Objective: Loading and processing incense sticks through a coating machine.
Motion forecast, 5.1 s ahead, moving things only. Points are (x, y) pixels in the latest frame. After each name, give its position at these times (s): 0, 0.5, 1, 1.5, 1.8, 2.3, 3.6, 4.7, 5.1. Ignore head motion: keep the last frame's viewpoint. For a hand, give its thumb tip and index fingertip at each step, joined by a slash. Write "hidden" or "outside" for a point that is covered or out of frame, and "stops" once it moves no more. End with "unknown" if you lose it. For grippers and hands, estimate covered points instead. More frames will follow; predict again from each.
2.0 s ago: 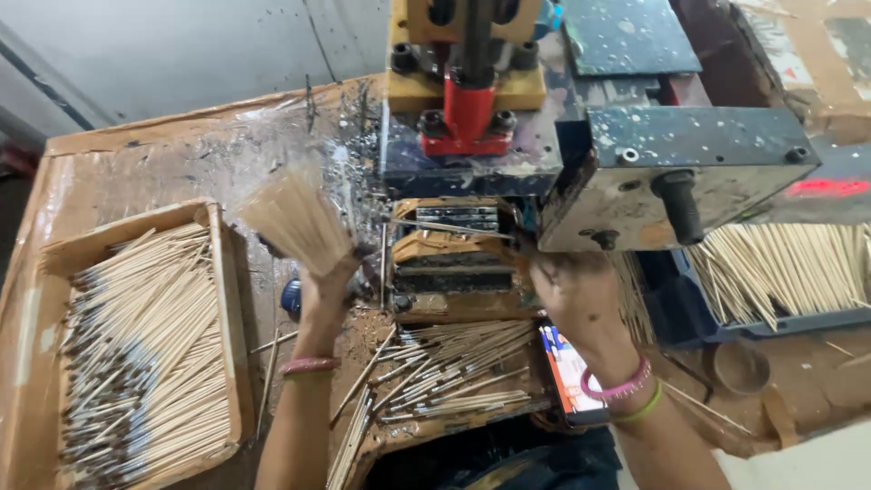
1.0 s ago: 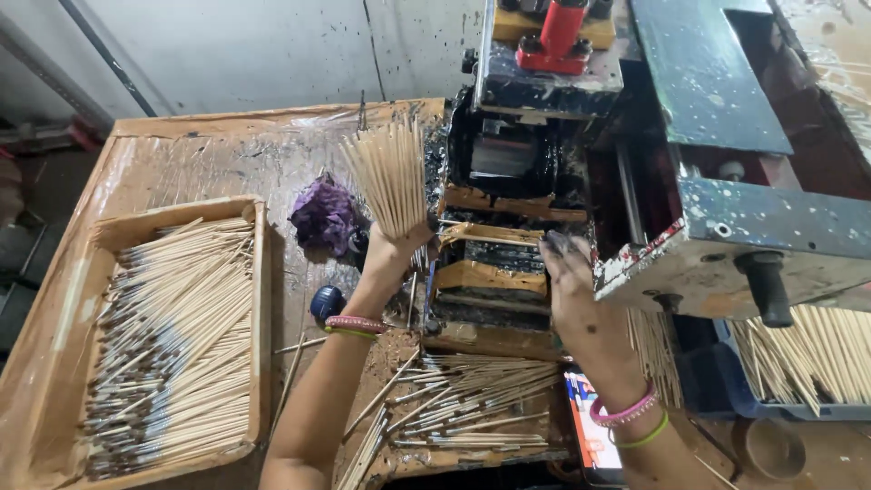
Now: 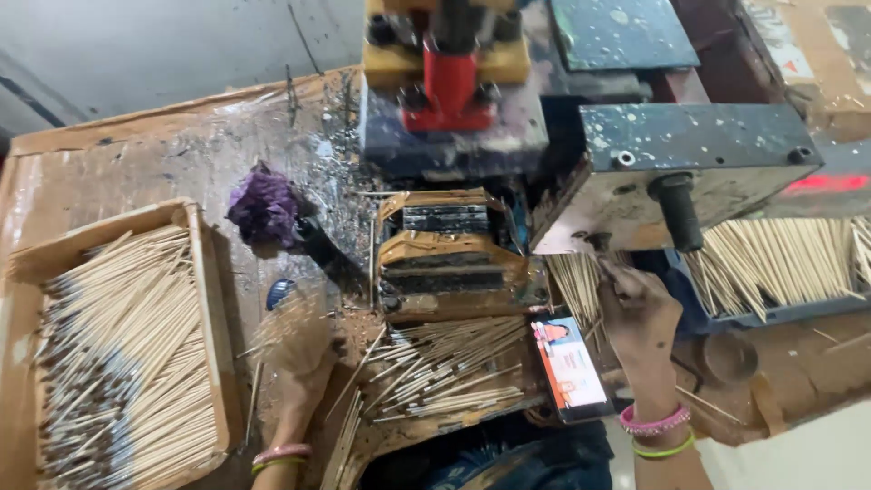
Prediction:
fanned bundle of wooden sticks: (294, 331) (365, 283) (309, 149) (299, 157) (282, 246) (370, 274) (240, 256) (282, 210) (315, 220)
thin wooden stick: hidden (468, 287) (426, 185) (511, 240) (567, 276) hidden hidden hidden hidden
left hand: (334, 346)/(310, 318) (396, 323)/(401, 278) (364, 189)/(360, 184) (354, 198)/(350, 193) (337, 278)/(323, 282) (393, 323)/(400, 279) (317, 294)/(310, 275) (341, 231)/(339, 219) (366, 257)/(368, 238)
right hand: (595, 278)/(602, 262) (515, 281)/(505, 264) (504, 221)/(475, 187) (496, 212)/(482, 193) (577, 264)/(581, 251) (540, 287)/(533, 271) (612, 254)/(616, 243) (484, 249)/(474, 232) (506, 241)/(501, 221)

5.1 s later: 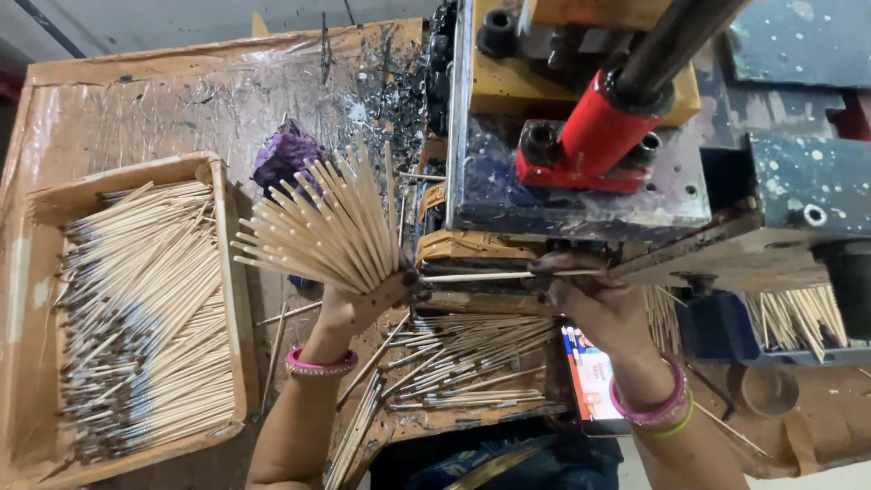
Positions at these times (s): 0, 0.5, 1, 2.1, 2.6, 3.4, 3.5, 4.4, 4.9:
fanned bundle of wooden sticks: (333, 231) (341, 155) (350, 185) (281, 241) (272, 370) (267, 387) (302, 402) (325, 140) (316, 129)
thin wooden stick: (490, 276) (491, 204) (466, 196) hidden hidden hidden hidden hidden hidden
thin wooden stick: hidden hidden hidden hidden hidden hidden hidden (468, 207) (458, 189)
left hand: (388, 280)/(392, 257) (393, 196)/(386, 192) (374, 182)/(369, 180) (354, 272)/(342, 255) (318, 369)/(317, 363) (308, 400)/(327, 380) (366, 420)/(363, 404) (381, 189)/(384, 184) (377, 181)/(381, 183)
right hand: (557, 288)/(555, 264) (568, 245)/(542, 214) (557, 236)/(537, 205) (662, 316)/(680, 296) (607, 432)/(650, 373) (627, 413)/(656, 358) (616, 414)/(630, 364) (550, 243)/(519, 208) (544, 249)/(526, 203)

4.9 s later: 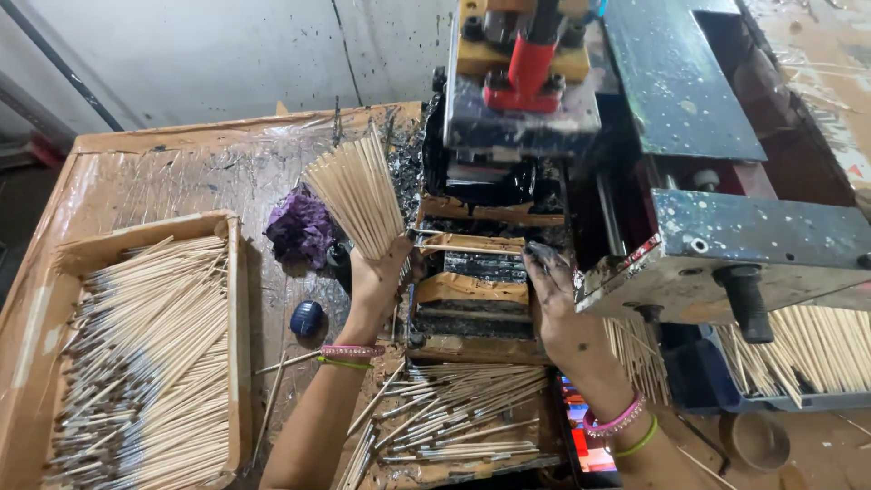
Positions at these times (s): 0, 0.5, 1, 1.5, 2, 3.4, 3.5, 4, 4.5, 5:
fanned bundle of wooden sticks: (359, 197) (363, 200) (295, 327) (357, 269) (380, 200) (367, 201) (381, 202) (379, 191) (298, 275) (383, 286)
thin wooden stick: (474, 248) (584, 312) (707, 384) hidden hidden hidden hidden hidden hidden hidden
thin wooden stick: hidden hidden hidden (492, 322) hidden (480, 260) (486, 257) hidden hidden hidden
left hand: (406, 239)/(408, 242) (406, 245)/(405, 243) (360, 359)/(363, 358) (406, 320)/(404, 293) (424, 245)/(422, 237) (406, 248)/(407, 247) (418, 244)/(420, 245) (420, 239)/(420, 237) (364, 299)/(362, 300) (413, 342)/(416, 321)
right hand: (547, 299)/(531, 260) (551, 296)/(538, 266) (681, 380)/(690, 364) (560, 340)/(550, 319) (556, 306)/(544, 280) (543, 294)/(522, 270) (549, 291)/(531, 265) (557, 292)/(544, 267) (632, 339)/(634, 330) (561, 343)/(550, 325)

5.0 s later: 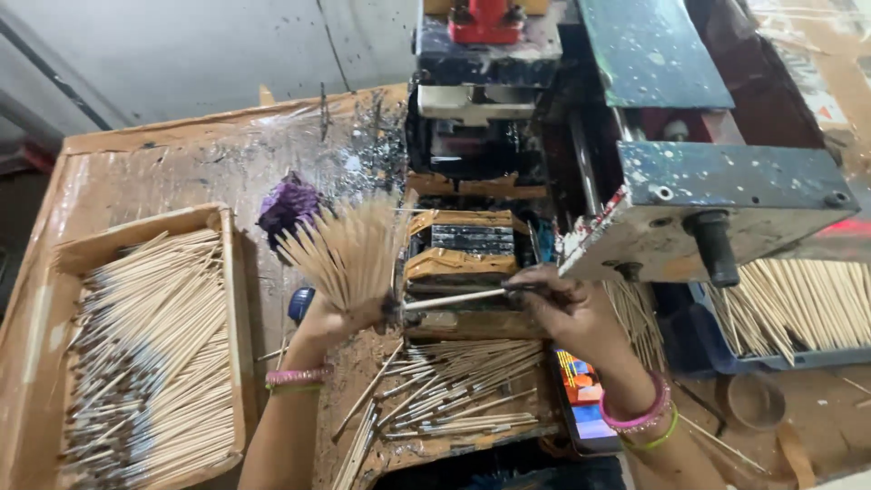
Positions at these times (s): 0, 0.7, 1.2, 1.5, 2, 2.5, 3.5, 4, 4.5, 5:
fanned bundle of wooden sticks: (347, 256) (347, 160) (295, 220) (324, 308) (316, 174) (342, 159) (409, 293) (351, 161) (343, 150) (279, 256)
thin wooden stick: (459, 298) (459, 257) (459, 229) hidden hidden hidden hidden hidden hidden hidden
thin wooden stick: hidden hidden hidden (407, 294) (451, 222) (461, 214) hidden hidden hidden hidden
thin wooden stick: hidden hidden hidden hidden hidden hidden (491, 316) (458, 207) (548, 245) (639, 284)
left hand: (381, 310)/(383, 290) (393, 204)/(392, 203) (350, 245)/(347, 249) (358, 324)/(362, 327) (369, 218)/(365, 213) (390, 208)/(390, 205) (419, 331)/(429, 300) (395, 203)/(392, 199) (386, 196)/(385, 190) (343, 281)/(343, 280)
right hand: (526, 301)/(514, 284) (526, 260)/(509, 224) (542, 268)/(546, 260) (600, 312)/(607, 290) (519, 255)/(490, 229) (528, 255)/(513, 224) (547, 317)/(538, 302) (522, 232)/(505, 206) (530, 239)/(515, 215) (634, 295)/(639, 280)

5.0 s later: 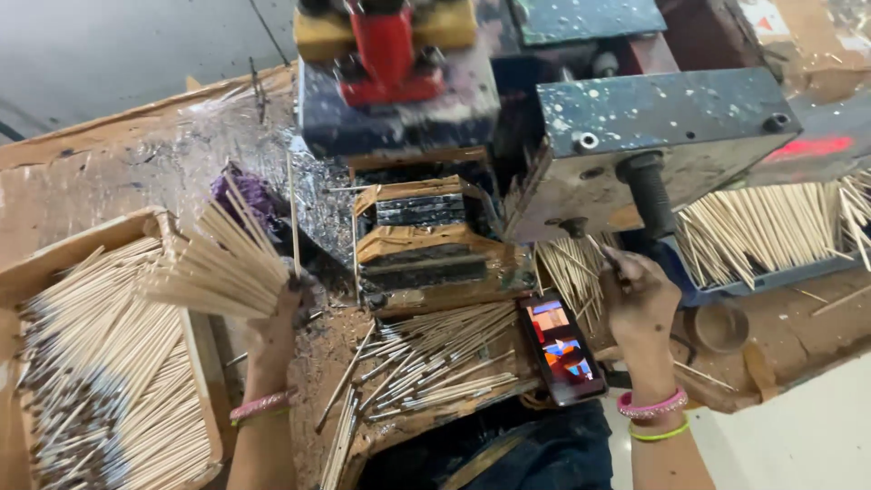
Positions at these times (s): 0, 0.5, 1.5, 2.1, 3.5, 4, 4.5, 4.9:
fanned bundle of wooden sticks: (225, 269) (289, 212) (270, 164) (415, 301) (305, 298) (378, 283) (298, 140) (291, 137)
thin wooden stick: hidden hidden hidden (481, 292) (464, 199) hidden hidden hidden
thin wooden stick: hidden hidden hidden hidden hidden (454, 283) (412, 177) (493, 196)
left hand: (300, 287)/(301, 285) (342, 259)/(337, 231) (327, 200)/(331, 199) (403, 324)/(401, 319) (331, 314)/(327, 304) (398, 313)/(397, 291) (350, 175)/(352, 175) (345, 175)/(346, 173)
right hand: (598, 265)/(601, 249) (490, 252)/(476, 236) (500, 213)/(480, 185) (530, 283)/(517, 256) (542, 234)/(547, 228) (500, 275)/(491, 260) (482, 197)/(460, 173) (501, 228)/(486, 208)

